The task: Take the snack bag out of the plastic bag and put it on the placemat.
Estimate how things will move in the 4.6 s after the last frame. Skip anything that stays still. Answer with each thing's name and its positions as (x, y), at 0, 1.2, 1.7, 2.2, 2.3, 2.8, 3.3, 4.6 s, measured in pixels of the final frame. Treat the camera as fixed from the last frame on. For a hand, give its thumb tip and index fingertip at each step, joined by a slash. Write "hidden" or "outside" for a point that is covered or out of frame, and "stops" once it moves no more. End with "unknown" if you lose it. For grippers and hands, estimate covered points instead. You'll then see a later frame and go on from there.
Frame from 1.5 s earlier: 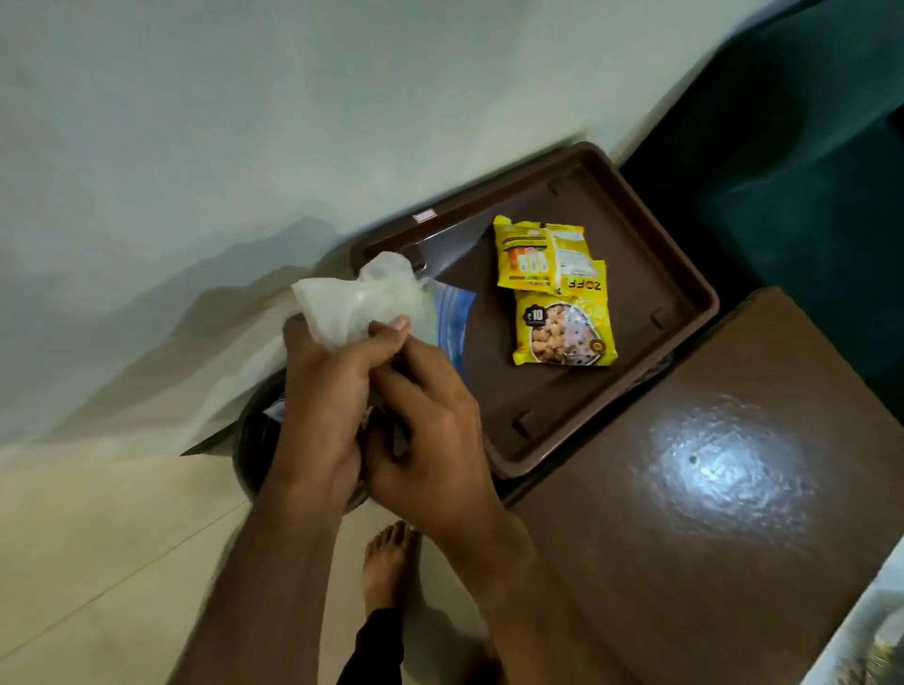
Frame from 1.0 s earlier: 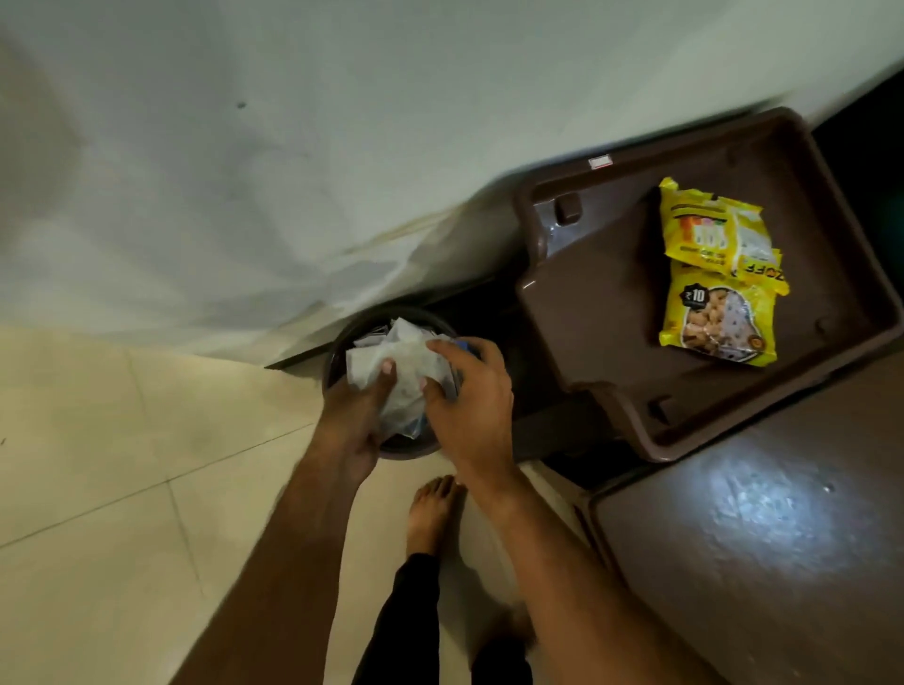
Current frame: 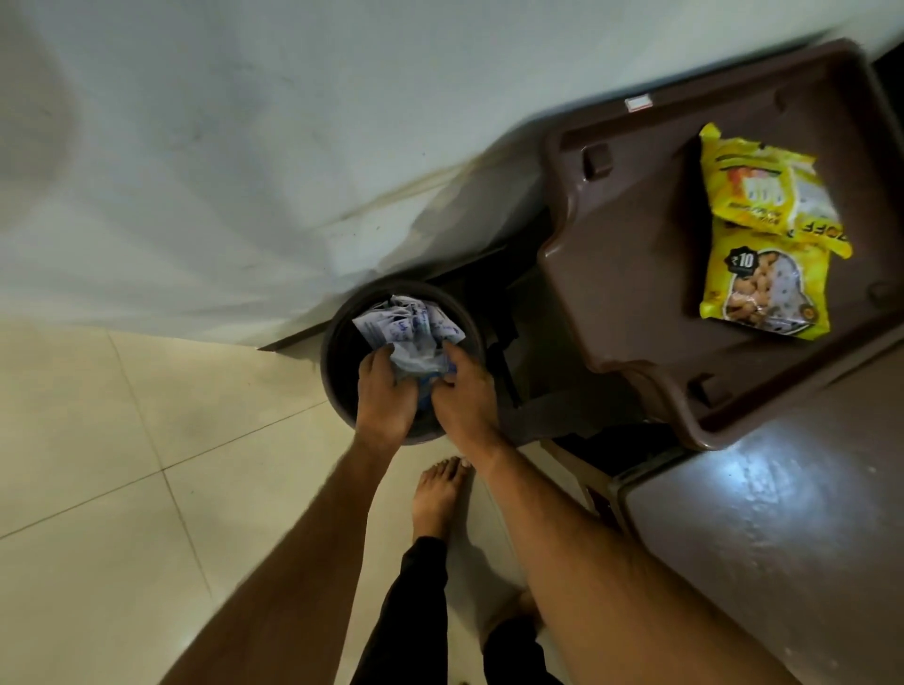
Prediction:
crumpled clear plastic zip bag: (421, 367) (732, 306) stops
yellow Zoff soya chunks packet: (770, 192) (806, 179) (866, 127) (826, 170) (822, 175) (832, 196) (858, 207) (715, 188)
yellow Zoff soya chunks packet: (767, 280) (861, 275) outside outside outside outside outside outside
left hand: (410, 380)/(402, 353) (770, 183)/(711, 198) (860, 113)/(821, 124) (773, 126)/(781, 123) (751, 156)/(762, 135) (808, 94)/(762, 143) (883, 156)/(857, 121) (856, 183)/(807, 233)
right hand: (442, 384)/(438, 338) (819, 277)/(851, 245) (836, 206)/(886, 133) (888, 201)/(844, 202) (890, 207)/(865, 200) outside/(898, 197) outside/(882, 169) outside/(892, 219)

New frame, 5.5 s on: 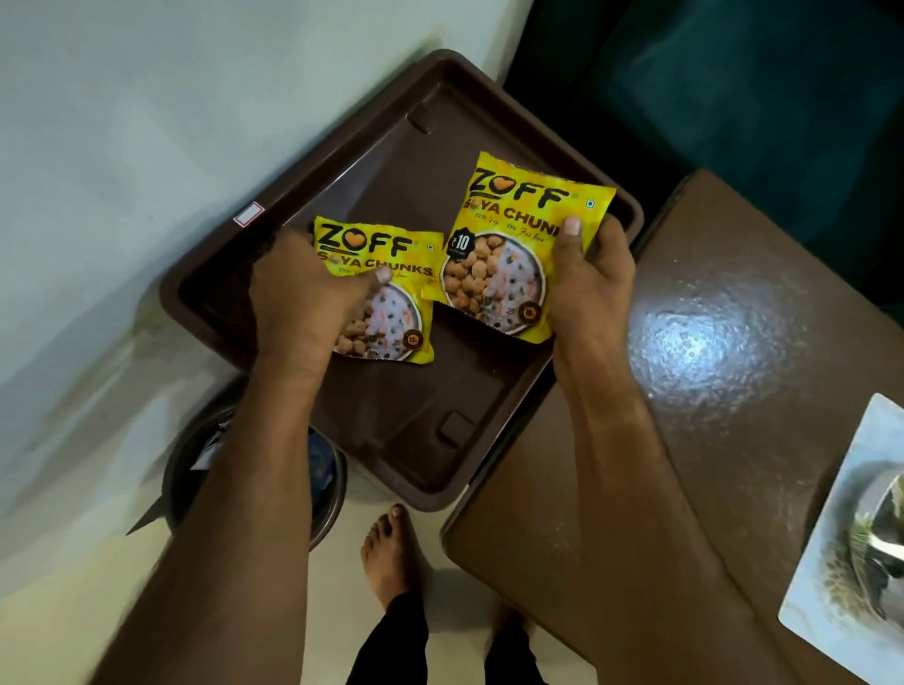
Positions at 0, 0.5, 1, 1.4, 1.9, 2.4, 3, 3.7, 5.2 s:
yellow Zoff soya chunks packet: (374, 291) (359, 288) (600, 311) outside outside outside outside outside outside
yellow Zoff soya chunks packet: (520, 247) (538, 259) (844, 371) outside outside outside outside outside outside
left hand: (394, 268)/(343, 260) (351, 256)/(344, 243) (624, 318)/(563, 261) outside/(851, 388) outside outside outside outside/(894, 457) outside
right hand: (571, 220)/(556, 226) (530, 245)/(553, 230) (758, 329)/(763, 304) outside outside outside outside outside outside

